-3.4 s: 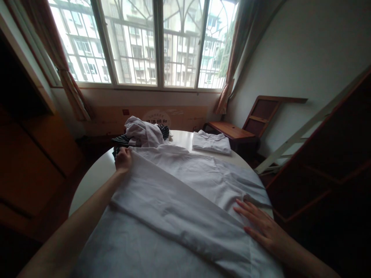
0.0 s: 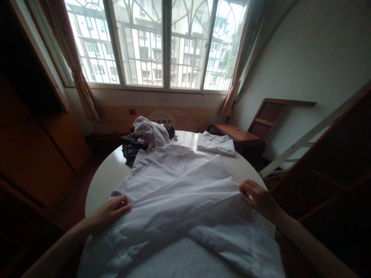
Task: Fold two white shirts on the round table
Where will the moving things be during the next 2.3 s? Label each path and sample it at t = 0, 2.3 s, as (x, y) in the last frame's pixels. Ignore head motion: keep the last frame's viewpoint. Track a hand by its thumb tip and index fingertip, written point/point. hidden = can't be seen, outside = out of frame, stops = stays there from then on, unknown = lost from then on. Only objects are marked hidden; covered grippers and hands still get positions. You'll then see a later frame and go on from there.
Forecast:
left hand: (132, 206)/(126, 212) (126, 213)/(120, 217)
right hand: (245, 193)/(240, 194) (213, 158)/(212, 156)

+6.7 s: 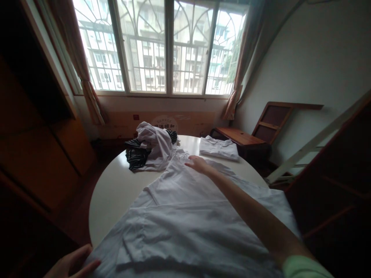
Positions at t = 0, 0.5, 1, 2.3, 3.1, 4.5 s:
white long-sleeved shirt: (197, 220) (194, 220) (184, 212) (180, 200) (177, 205) (174, 195)
right hand: (187, 164)/(188, 160) (177, 159)/(180, 158) (201, 143)/(202, 143) (224, 149)/(225, 146) (231, 204)/(235, 203) (262, 230)/(272, 236)

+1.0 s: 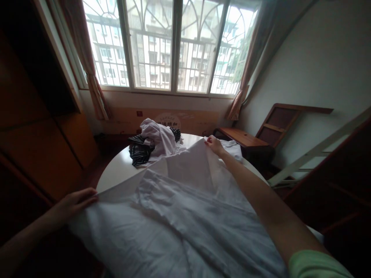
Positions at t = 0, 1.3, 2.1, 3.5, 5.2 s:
white long-sleeved shirt: (185, 210) (183, 195) (179, 202) (178, 192) hidden
left hand: (101, 199)/(100, 201) (160, 142)/(155, 139) (174, 152)/(169, 147) (209, 251)/(224, 256) unknown
right hand: (205, 142)/(206, 142) (227, 149)/(228, 146) (233, 205)/(237, 204) (264, 232)/(273, 239) (237, 236)/(228, 215)

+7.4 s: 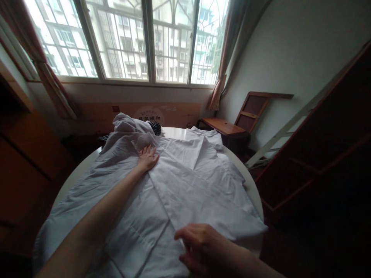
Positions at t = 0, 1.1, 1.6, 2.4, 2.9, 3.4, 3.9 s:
left hand: (159, 155)/(156, 148) (138, 232)/(150, 208) outside/(146, 255) (131, 273)/(146, 258) (132, 267)/(150, 249) (103, 251)/(124, 235) (107, 250)/(125, 236)
right hand: (184, 252)/(178, 236) (224, 216)/(219, 198) stops

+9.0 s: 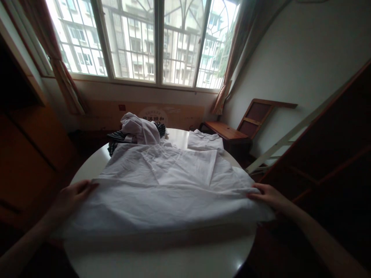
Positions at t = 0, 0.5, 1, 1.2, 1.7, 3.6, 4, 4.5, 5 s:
white long-sleeved shirt: (171, 189) (169, 189) (171, 191) (172, 190) (171, 185) (168, 188) (168, 190) (167, 197) (166, 205)
left hand: (84, 194)/(87, 190) (98, 190)/(95, 192) unknown
right hand: (248, 195)/(248, 196) (244, 192)/(250, 196) (249, 194)/(254, 200) (241, 189)/(244, 192) (177, 207)/(171, 193) (206, 152)/(202, 152) (204, 155)/(205, 153) (229, 167)/(225, 167) (240, 182)/(234, 182)

